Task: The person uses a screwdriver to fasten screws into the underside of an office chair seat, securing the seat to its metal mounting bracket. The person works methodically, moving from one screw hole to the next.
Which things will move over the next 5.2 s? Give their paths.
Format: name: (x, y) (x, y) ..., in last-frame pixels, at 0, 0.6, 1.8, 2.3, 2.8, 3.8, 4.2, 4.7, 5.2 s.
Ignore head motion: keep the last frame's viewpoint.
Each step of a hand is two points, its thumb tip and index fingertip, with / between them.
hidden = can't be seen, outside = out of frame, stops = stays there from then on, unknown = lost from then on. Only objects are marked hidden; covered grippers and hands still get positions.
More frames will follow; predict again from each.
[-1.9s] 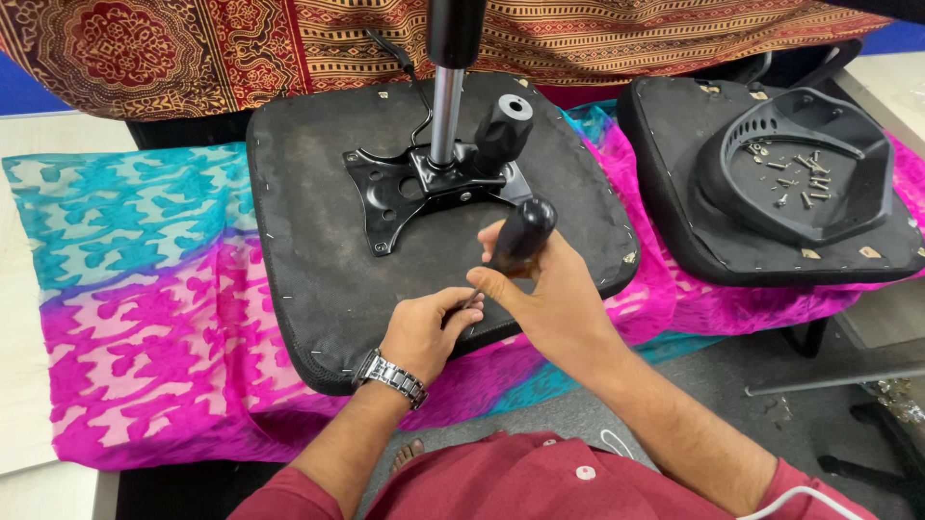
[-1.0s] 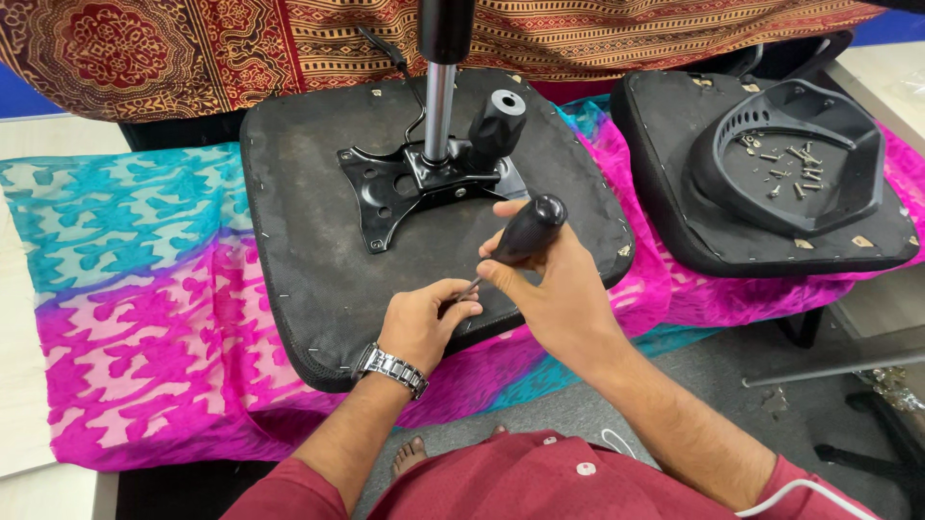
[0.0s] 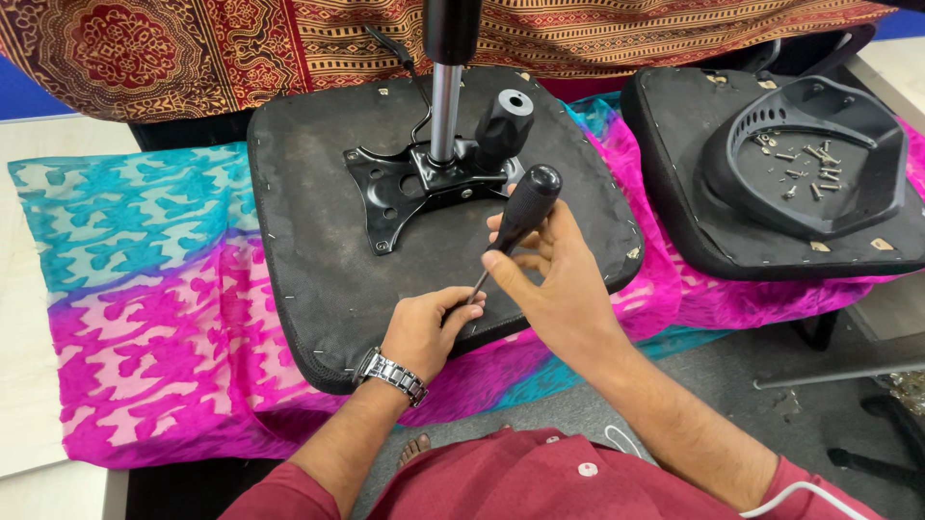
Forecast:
black-handled screwdriver: (517, 221) (518, 230) (510, 239) (524, 230) (529, 236) (516, 230) (516, 225) (514, 228) (518, 245)
right hand: (491, 260)/(512, 195) (489, 264)/(501, 211) (482, 278)/(493, 218) (496, 262)/(507, 206) (492, 270)/(512, 203) (492, 265)/(508, 207) (493, 260)/(508, 217) (499, 267)/(504, 214) (483, 278)/(498, 227)

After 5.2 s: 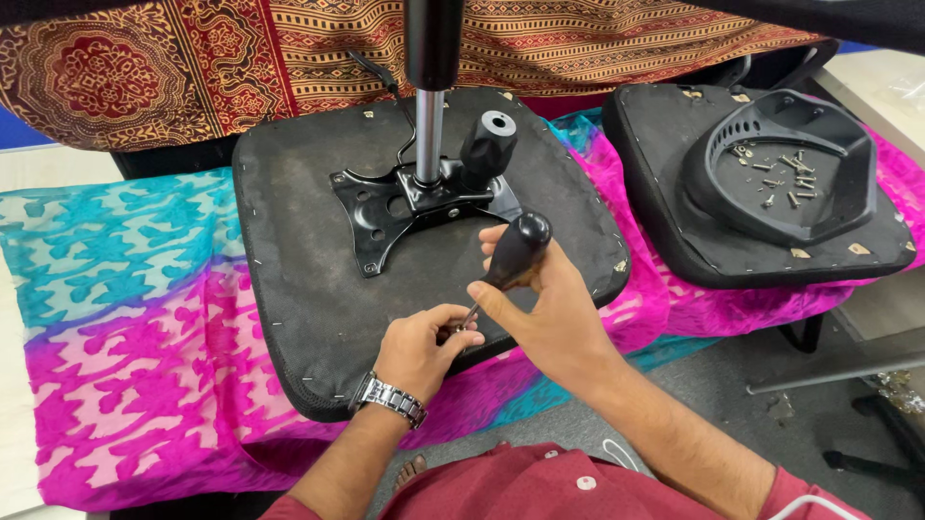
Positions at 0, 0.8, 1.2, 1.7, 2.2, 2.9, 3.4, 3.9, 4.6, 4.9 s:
black-handled screwdriver: (512, 259) (508, 257) (517, 251) (523, 253) (510, 241) (564, 255) (578, 333) (717, 331) (808, 276) (806, 238)
silver screw: hidden (463, 322) (462, 320) (465, 320) (471, 327) (466, 335) (540, 329) (680, 329) (780, 265) (777, 225)
left hand: (480, 336)/(470, 316) (475, 328)/(468, 310) (470, 327)/(467, 310) (476, 331)/(464, 316) (482, 336)/(475, 319) (474, 324)/(474, 310) (534, 312)/(538, 311) (661, 329)/(654, 320) (757, 266)/(744, 265) (758, 231)/(748, 227)
right hand: (478, 292)/(492, 241) (472, 297)/(486, 244) (485, 281)/(488, 234) (478, 288)/(491, 245) (487, 276)/(498, 241) (528, 283)/(533, 258) (546, 337)/(549, 327) (685, 329)/(678, 327) (781, 273)/(769, 275) (786, 235)/(772, 236)

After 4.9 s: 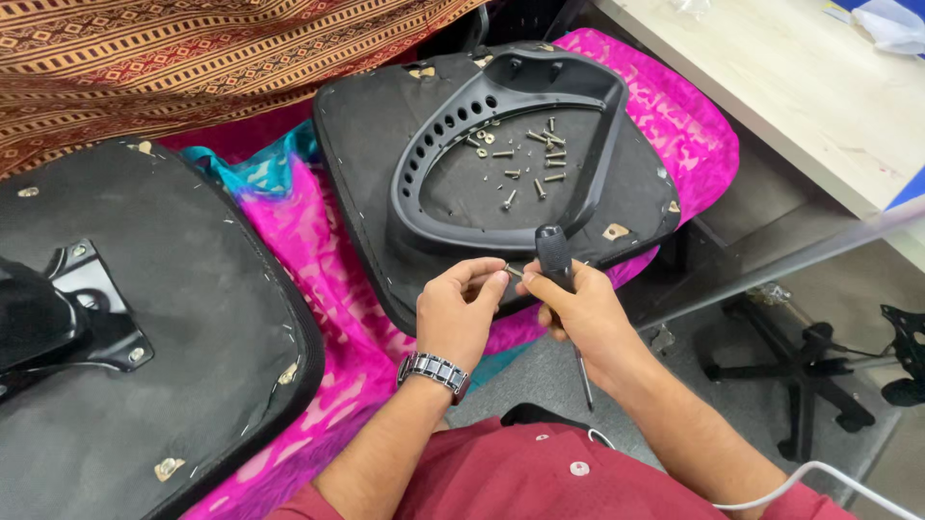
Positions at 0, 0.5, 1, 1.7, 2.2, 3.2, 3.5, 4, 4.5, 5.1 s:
black-handled screwdriver: (559, 274) (550, 226) (546, 222) (539, 275) (494, 340) (247, 427) (244, 421) (173, 410) (228, 375) (166, 425)
silver screw: (513, 272) (516, 215) (530, 206) stops
left hand: (501, 277)/(499, 267) (508, 228)/(501, 216) (510, 226)/(512, 218) (462, 320)/(462, 316) (408, 424)/(401, 406) (238, 449)/(231, 432) (244, 445)/(238, 431) (244, 451)/(239, 433) (251, 450)/(236, 441) (249, 449)/(244, 428)
right hand: (531, 278)/(527, 274) (522, 227)/(515, 228) (527, 225)/(518, 221) (534, 259)/(509, 275) (483, 332)/(465, 330) (203, 447)/(225, 409) (198, 446)/(223, 408) (147, 460)/(174, 408) (206, 433)/(234, 376) (149, 482)/(159, 409)

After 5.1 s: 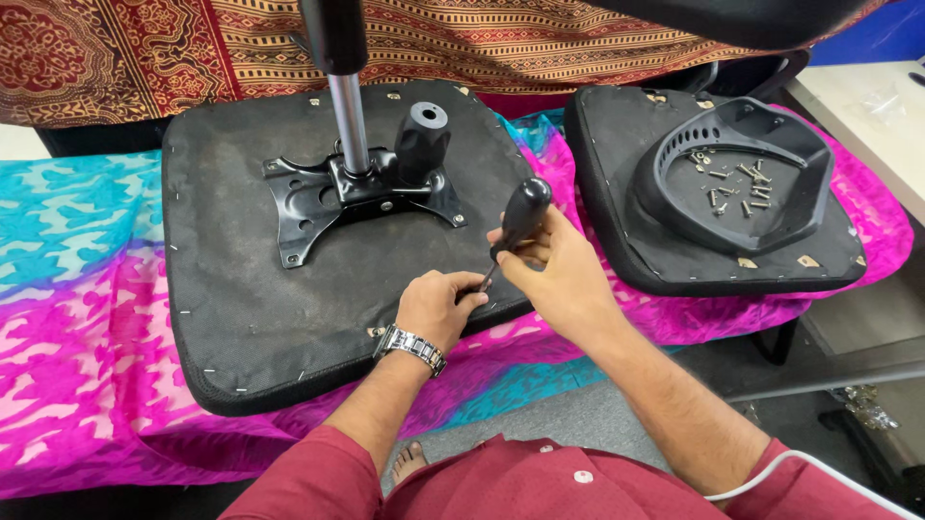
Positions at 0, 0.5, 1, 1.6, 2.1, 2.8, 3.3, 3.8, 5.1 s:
black-handled screwdriver: (516, 225) (533, 224) (535, 215) (531, 210) (528, 212) (526, 210) (527, 214) (521, 217) (509, 216)
right hand: (497, 257)/(506, 217) (503, 248)/(514, 208) (499, 240)/(525, 207) (503, 234)/(521, 187) (499, 238)/(516, 190) (497, 244)/(511, 196) (488, 238)/(508, 200) (484, 243)/(503, 207) (488, 247)/(497, 209)

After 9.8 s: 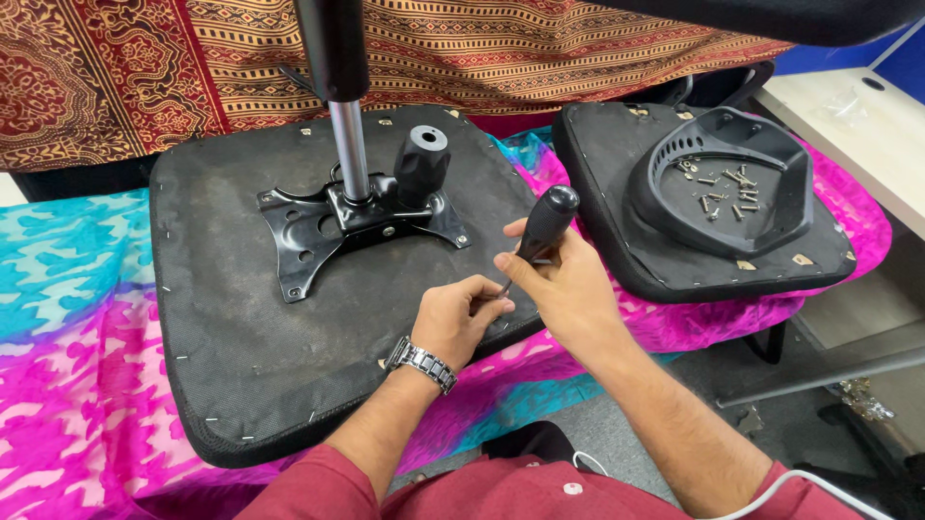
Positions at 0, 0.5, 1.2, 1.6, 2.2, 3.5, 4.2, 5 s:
left hand: (509, 304)/(501, 290) (510, 302)/(506, 287) (512, 305)/(501, 294) (511, 299)/(504, 286) (508, 294)/(513, 274) stops
right hand: (502, 263)/(513, 235) (506, 256)/(520, 221) (509, 265)/(516, 238) (504, 265)/(513, 230) (509, 259)/(517, 222) (519, 263)/(529, 218) (505, 267)/(516, 230) (502, 265)/(515, 232)

